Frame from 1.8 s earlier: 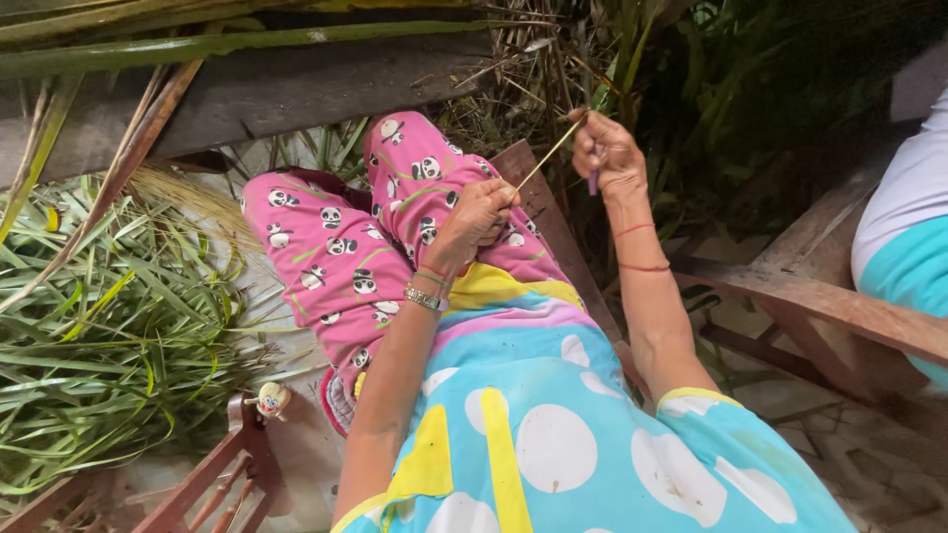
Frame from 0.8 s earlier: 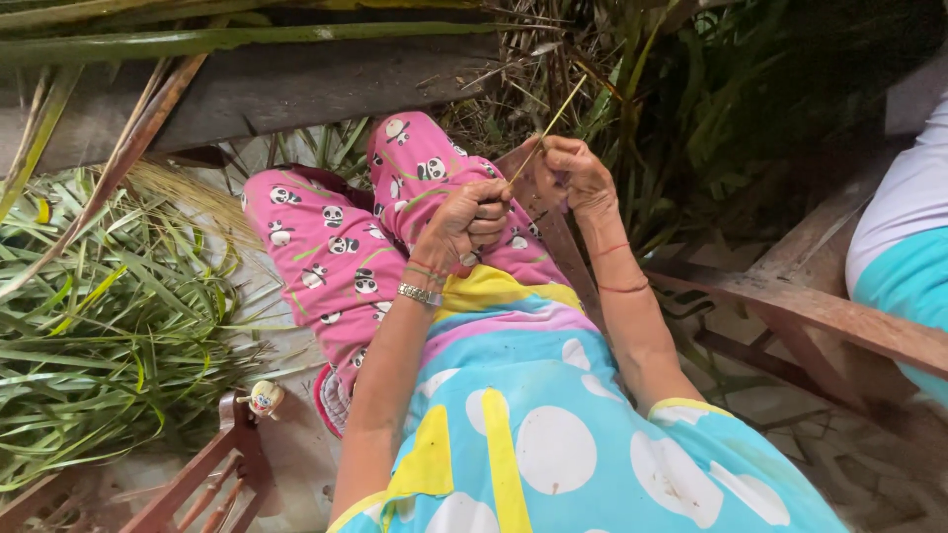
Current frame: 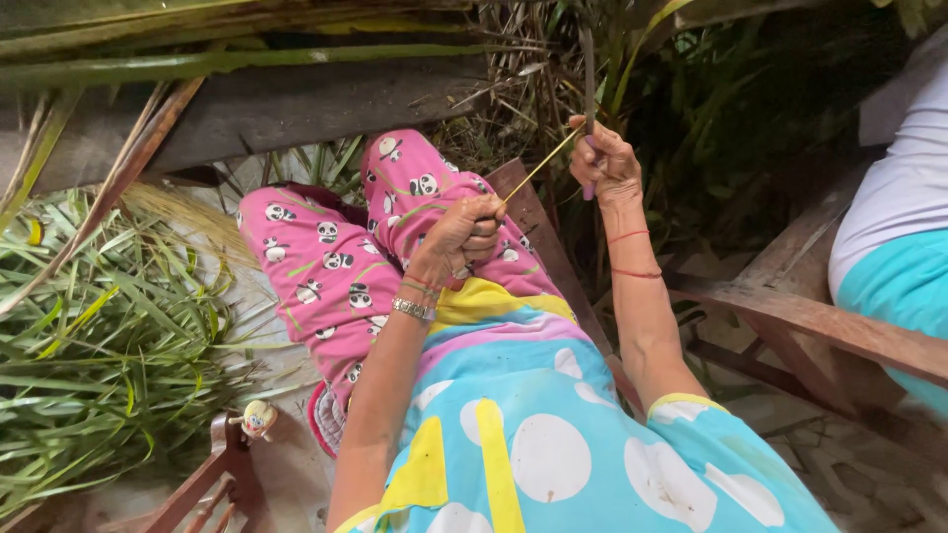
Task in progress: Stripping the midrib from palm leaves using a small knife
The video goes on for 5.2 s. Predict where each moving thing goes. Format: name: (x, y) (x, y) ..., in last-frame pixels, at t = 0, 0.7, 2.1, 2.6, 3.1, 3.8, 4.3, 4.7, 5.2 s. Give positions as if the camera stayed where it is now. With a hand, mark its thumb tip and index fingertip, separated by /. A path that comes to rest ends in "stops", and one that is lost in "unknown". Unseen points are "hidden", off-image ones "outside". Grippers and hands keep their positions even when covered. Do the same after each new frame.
small knife with purple handle: (590, 118) (598, 153) (557, 145) (529, 170) (623, 104) (556, 153) (505, 168) (577, 132) (655, 98)
thin yellow-green palm midrib: (539, 166) (534, 100) (588, 55) (630, 68) (650, 86) (602, 100) (625, 102) (608, 110) (605, 123)
left hand: (504, 205)/(502, 213) (471, 182)/(476, 191) (512, 185)/(517, 157) (503, 184)/(511, 185) (472, 212)/(478, 215) (485, 191)/(486, 194) (492, 186)/(491, 187) (487, 202)/(486, 203) (440, 218)/(440, 217)
right hand: (590, 128)/(569, 119) (594, 146)/(584, 145) (548, 148)/(537, 127) (527, 179)/(513, 164) (627, 109)/(604, 97) (553, 156)/(542, 152) (518, 186)/(506, 171) (578, 143)/(565, 135) (659, 99)/(638, 90)

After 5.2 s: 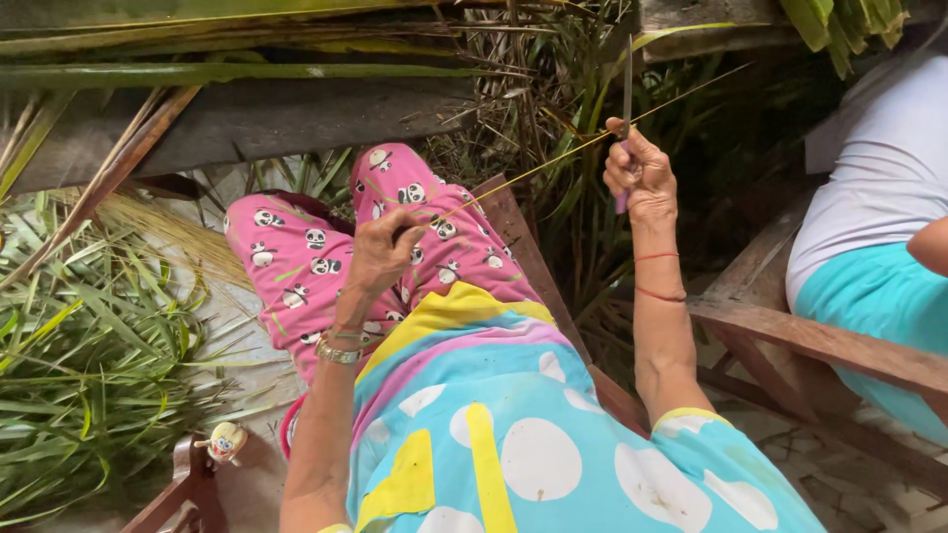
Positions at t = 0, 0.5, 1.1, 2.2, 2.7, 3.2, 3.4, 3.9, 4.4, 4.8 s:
small knife with purple handle: (625, 126) (499, 191) (550, 153) (652, 137) (570, 169) (611, 220) (591, 211) (570, 208) (567, 204) (536, 186)
thin yellow-green palm midrib: (581, 147) (623, 121) (568, 147) (315, 189) (73, 338) (116, 340) (225, 297) hidden hidden hidden
left hand: (425, 232)/(425, 230) (466, 218)/(466, 219) (412, 256)/(416, 259) (216, 349)/(217, 352) (206, 386)/(193, 388) (251, 343)/(250, 344) (274, 346)/(271, 348) (309, 343)/(306, 340) (300, 318)/(297, 319) (284, 257)/(268, 242)
right hand: (628, 127)/(609, 118) (505, 204)/(502, 198) (559, 163)/(543, 155) (646, 139)/(632, 131) (573, 190)/(567, 177) (603, 224)/(606, 223) (583, 215)/(586, 214) (563, 210)/(565, 208) (563, 207)/(565, 204) (534, 201)/(534, 193)

